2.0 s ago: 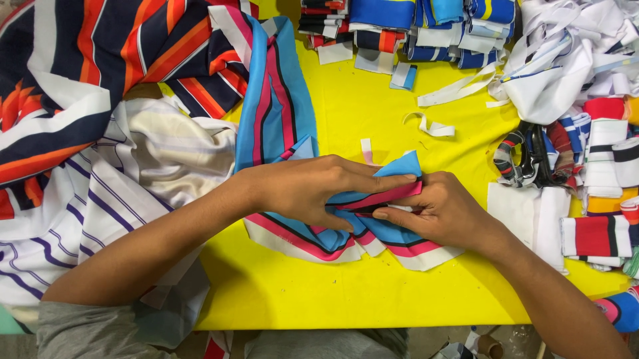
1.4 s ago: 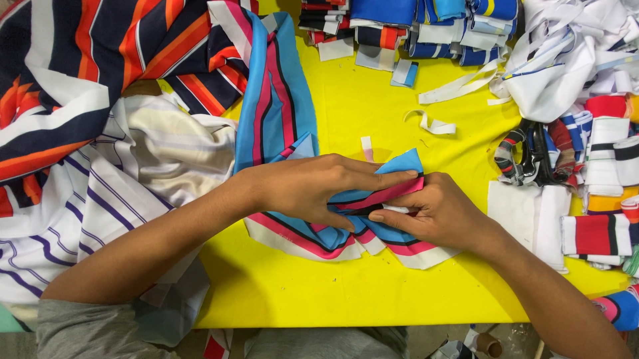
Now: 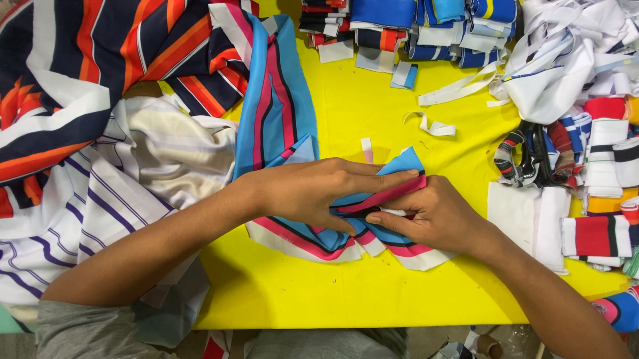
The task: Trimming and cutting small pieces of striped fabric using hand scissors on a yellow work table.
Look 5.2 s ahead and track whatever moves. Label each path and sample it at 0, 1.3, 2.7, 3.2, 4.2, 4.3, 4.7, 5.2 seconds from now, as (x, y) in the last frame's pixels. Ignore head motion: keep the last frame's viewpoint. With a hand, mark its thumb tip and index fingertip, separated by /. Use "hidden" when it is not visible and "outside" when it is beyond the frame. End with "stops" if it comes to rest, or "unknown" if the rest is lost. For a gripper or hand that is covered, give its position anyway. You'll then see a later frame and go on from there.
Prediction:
blue fabric with pink, black and white stripes: (341, 202) (337, 192) (333, 187) (334, 187) (335, 193) stops
small scissors with white-wrapped handle: (389, 211) (397, 200) (406, 197) (404, 199) stops
left hand: (352, 233)/(414, 176) (361, 231)/(406, 139) (353, 204)/(393, 174) (353, 210)/(396, 180) (351, 215)/(396, 187) stops
right hand: (378, 219)/(372, 214) (377, 208)/(375, 204) (384, 195)/(373, 189) (383, 201)/(370, 189) (382, 207)/(371, 196) (382, 207)/(371, 196) (383, 205)/(373, 198) (380, 207)/(376, 204)

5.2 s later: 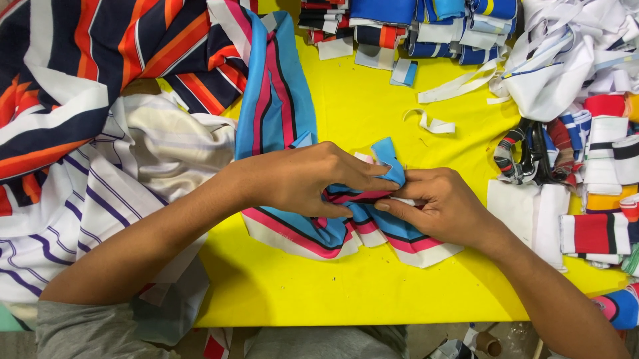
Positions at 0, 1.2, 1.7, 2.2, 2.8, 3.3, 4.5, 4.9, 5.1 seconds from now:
blue fabric with pink, black and white stripes: (335, 193) (338, 193) (319, 190) (317, 200) (329, 193) (320, 194) hidden hidden hidden
small scissors with white-wrapped handle: (399, 200) (400, 203) (410, 186) (409, 185) (432, 171) (424, 178) (424, 185) (417, 194) (417, 195)
left hand: (353, 218)/(398, 191) (349, 223)/(401, 181) (363, 165)/(385, 112) (363, 184)/(376, 143) (363, 146)/(377, 142) (365, 169)/(390, 133) unknown
right hand: (381, 206)/(376, 203) (382, 211)/(384, 209) (377, 195)/(379, 165) (384, 187)/(386, 182) (407, 167)/(411, 164) (404, 182)/(401, 169) (403, 187)/(401, 164) (398, 193)/(393, 185) (396, 196)/(391, 190)

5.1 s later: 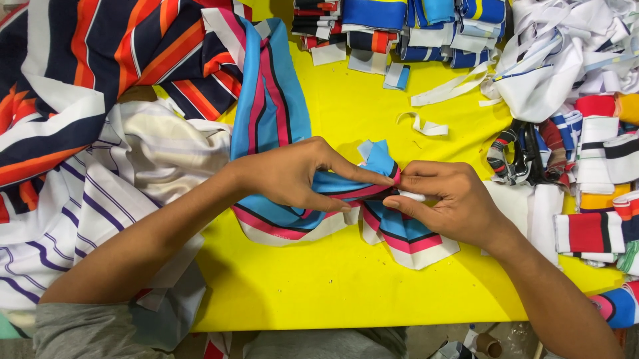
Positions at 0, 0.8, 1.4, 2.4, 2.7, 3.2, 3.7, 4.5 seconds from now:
blue fabric with pink, black and white stripes: hidden hidden (328, 189) (330, 192) (330, 192) (330, 194) (329, 194) (303, 181)
small scissors with white-wrapped handle: (408, 195) (403, 202) (401, 200) (398, 203) (398, 203) (394, 206) (394, 206) (395, 184)
right hand: (387, 197)/(383, 191) (386, 209)/(381, 202) (384, 209)/(378, 201) (382, 210)/(386, 210) (380, 210)/(383, 208) (376, 211)/(383, 211) (376, 219)/(381, 213) (383, 193)/(379, 168)

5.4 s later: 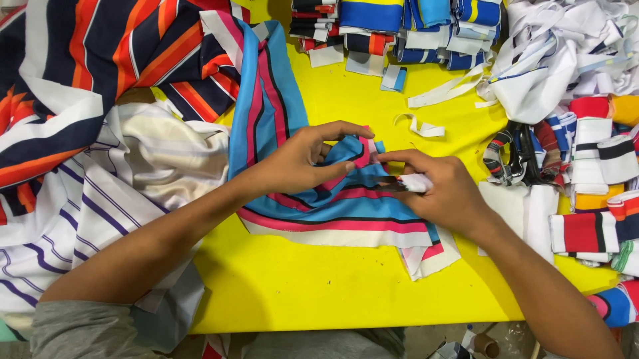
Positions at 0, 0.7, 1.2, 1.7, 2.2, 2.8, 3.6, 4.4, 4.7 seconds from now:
small scissors with white-wrapped handle: (407, 182) (409, 175) (406, 178) (407, 183) (403, 182) (391, 189) (394, 192) (406, 183) (417, 175)
left hand: (350, 162)/(373, 132) (351, 166)/(374, 162) (357, 170)/(372, 147) (350, 162)/(370, 161) (356, 170)/(373, 157) (358, 180)/(370, 168) (358, 183)/(372, 173) (356, 165)/(373, 138) (358, 166)/(379, 144)
right hand: (387, 187)/(378, 161) (391, 178)/(392, 162) (390, 183)/(391, 166) (389, 182)/(391, 172) (388, 186)/(386, 168) (374, 184)/(371, 171) (378, 194)/(379, 182) (385, 185)/(394, 177) (393, 173)/(403, 168)

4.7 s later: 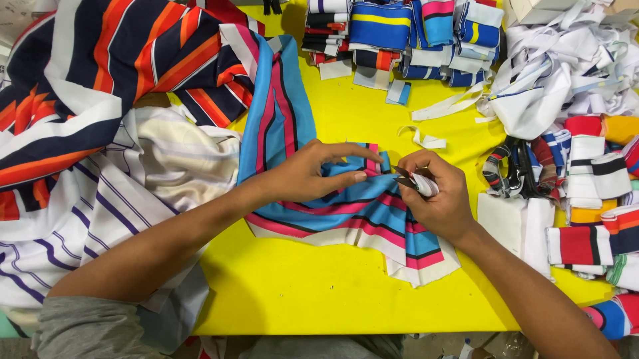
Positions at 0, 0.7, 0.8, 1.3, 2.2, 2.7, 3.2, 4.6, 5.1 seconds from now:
blue fabric with pink, black and white stripes: (315, 204) (314, 201) (314, 200) (313, 201) (315, 201) (318, 207) (317, 205) (329, 187) (328, 187)
small scissors with white-wrapped handle: (419, 183) (421, 184) (415, 188) (418, 189) (423, 182) (427, 182) (421, 189) (403, 195) (403, 195)
left hand: (364, 173)/(384, 153) (352, 167)/(380, 163) (355, 170)/(379, 160) (356, 168)/(385, 157) (358, 181)/(379, 157) (356, 187)/(380, 164) (352, 187)/(379, 163) (350, 198)/(382, 178) (350, 201)/(383, 181)
right hand: (397, 180)/(406, 177) (401, 179)/(409, 175) (396, 187)/(402, 179) (401, 186)/(403, 183) (408, 186)/(406, 172) (410, 180)/(401, 171) (405, 187)/(398, 177) (384, 195)/(375, 188) (382, 196)/(375, 194)

